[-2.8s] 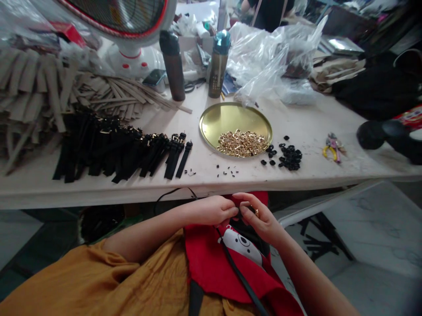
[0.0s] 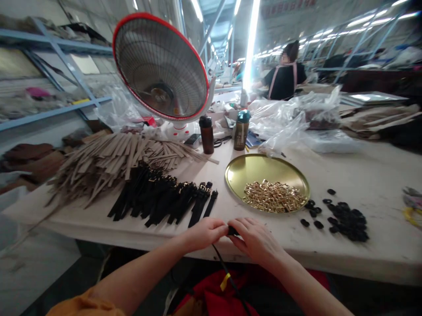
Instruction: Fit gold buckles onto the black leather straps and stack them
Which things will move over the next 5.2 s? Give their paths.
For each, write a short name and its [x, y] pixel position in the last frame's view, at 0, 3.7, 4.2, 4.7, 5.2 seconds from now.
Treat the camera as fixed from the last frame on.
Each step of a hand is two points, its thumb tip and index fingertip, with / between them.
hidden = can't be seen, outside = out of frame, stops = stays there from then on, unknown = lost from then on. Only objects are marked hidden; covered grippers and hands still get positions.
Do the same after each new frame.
bundle of plain black straps: hidden hidden hidden outside [249, 174]
left hand: [229, 228]/[223, 238] outside outside outside/[421, 174] [246, 213]/[227, 182]

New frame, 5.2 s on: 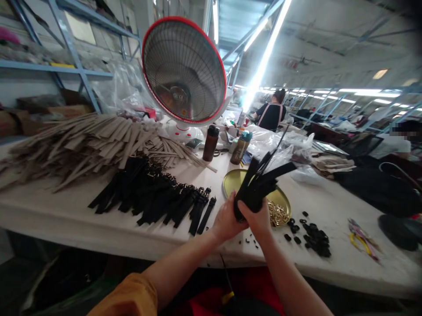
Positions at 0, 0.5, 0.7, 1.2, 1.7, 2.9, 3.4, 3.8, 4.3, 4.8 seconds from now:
bundle of plain black straps: [256, 187] [256, 201] [256, 203] [246, 198] [221, 204] hidden [214, 196] stops
pile of buckled black straps: [150, 195] [150, 195] [150, 195] [150, 195] [150, 195] [150, 195] [159, 195] [154, 194] [149, 185] [147, 184]
left hand: [250, 221]/[236, 190] [247, 214]/[240, 190] [248, 218]/[238, 189] [245, 213]/[238, 192] [231, 205]/[227, 199] unknown
right hand: [239, 200]/[250, 190] [238, 202]/[245, 197] [241, 205]/[254, 189] [237, 198]/[239, 195] [253, 221]/[251, 219] [217, 210]/[217, 202] [195, 212]/[201, 197] [174, 209]/[191, 194] [171, 188]/[184, 180] [178, 187]/[183, 181]

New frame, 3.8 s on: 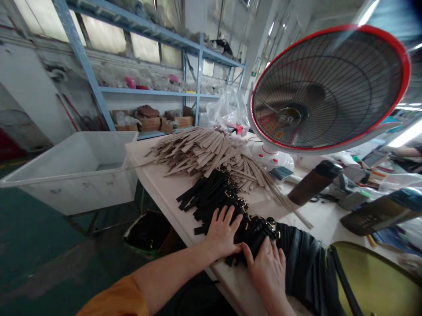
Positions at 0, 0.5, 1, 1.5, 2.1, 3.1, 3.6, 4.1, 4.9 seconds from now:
bundle of plain black straps: [305, 268] [305, 268] [305, 268] [305, 268] [305, 256] [300, 244] [300, 244] [292, 250] [291, 250]
pile of buckled black straps: [228, 213] [223, 199] [220, 196] [218, 190] [215, 186] stops
round tray of gold buckles: [379, 285] [379, 285] [379, 285] [379, 285] [379, 285] outside outside outside outside
black leather strap: [345, 281] [345, 281] [345, 281] [345, 281] [345, 281] [346, 277] [341, 285] [324, 271] [324, 271]
left hand: [247, 248]/[243, 216] [242, 216]/[239, 197] [246, 215]/[244, 197] [260, 225]/[262, 223] [305, 263]/[296, 246] [360, 295]/[354, 294] [359, 298]/[355, 289] [316, 262]/[316, 262] outside
right hand: [245, 246]/[268, 237] [244, 215]/[260, 212] [253, 218]/[260, 212] outside/[295, 293] outside/[330, 311] outside outside outside outside

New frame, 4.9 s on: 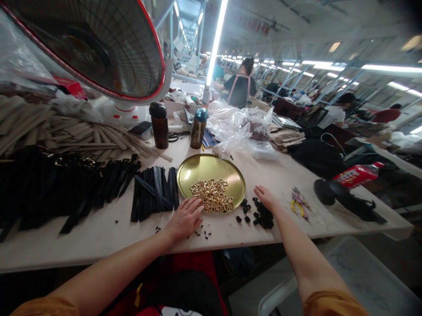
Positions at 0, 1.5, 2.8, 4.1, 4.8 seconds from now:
round tray of gold buckles: [211, 183] [211, 183] [211, 183] [230, 197] [231, 202]
pile of small black loops: [262, 213] [254, 210] [188, 193] [185, 191] [185, 196]
left hand: [201, 218]/[205, 207] [260, 220]/[253, 201] [211, 225]/[211, 210] [195, 213]/[197, 204] [159, 193]/[152, 187]
right hand: [254, 189]/[255, 187] [253, 202]/[250, 196] [234, 203]/[239, 194] [221, 226]/[227, 230] [195, 230]/[198, 227]

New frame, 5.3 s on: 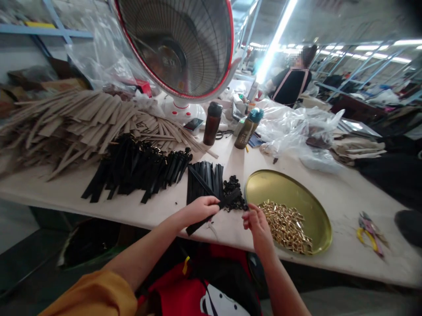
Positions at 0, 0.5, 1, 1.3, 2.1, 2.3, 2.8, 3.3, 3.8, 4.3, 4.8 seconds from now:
black leather strap: [213, 212] [222, 224] [216, 224] [215, 232] [216, 234] [219, 231] [222, 237] [220, 233] [227, 219] [220, 222] [221, 229]
gold buckle: hidden hidden hidden hidden hidden hidden hidden [270, 221] [246, 218] [233, 223] [230, 230]
small black loop: hidden hidden [241, 206] [245, 209] [232, 218] [231, 223] [231, 230] hidden hidden hidden hidden
left hand: [216, 208]/[221, 208] [227, 224]/[225, 229] [222, 224]/[223, 225] [222, 229]/[225, 229] [223, 230]/[226, 233] [222, 230]/[224, 237] [224, 240]/[229, 234] [225, 234]/[226, 239] [235, 222]/[232, 224] [230, 224]/[230, 225] [227, 232]/[228, 234]
right hand: [251, 213]/[247, 209] [265, 214]/[264, 215] [243, 209]/[243, 209] [245, 212]/[245, 212] [236, 217]/[235, 214] [234, 222]/[231, 217] [233, 229]/[233, 229] [269, 222]/[269, 220] [246, 218]/[248, 222] [232, 229]/[232, 216] [231, 230]/[230, 226]

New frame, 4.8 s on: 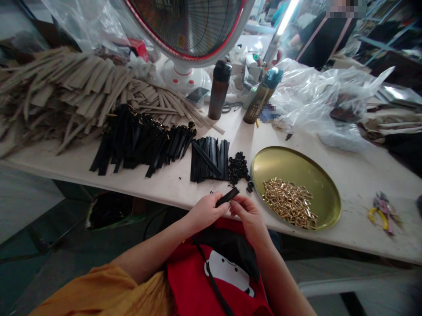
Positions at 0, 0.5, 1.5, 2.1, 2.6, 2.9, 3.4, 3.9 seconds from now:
black leather strap: [222, 201] [225, 207] [227, 207] [231, 214] [223, 196] [220, 196] stops
small black loop: hidden hidden hidden hidden [248, 188] [242, 192] [228, 185] [225, 193]
left hand: [228, 204]/[229, 206] [229, 211]/[232, 211] [231, 210]/[228, 214] [235, 217]/[225, 222] [226, 197]/[224, 202] [224, 197]/[222, 201] [217, 196]/[215, 201] [220, 197]/[218, 203]
right hand: [232, 202]/[232, 199] [232, 207]/[230, 201] [234, 203]/[232, 207] [232, 214]/[234, 217] [249, 191]/[248, 190] [243, 191]/[243, 193] [229, 183]/[229, 186] [229, 195]/[226, 188]

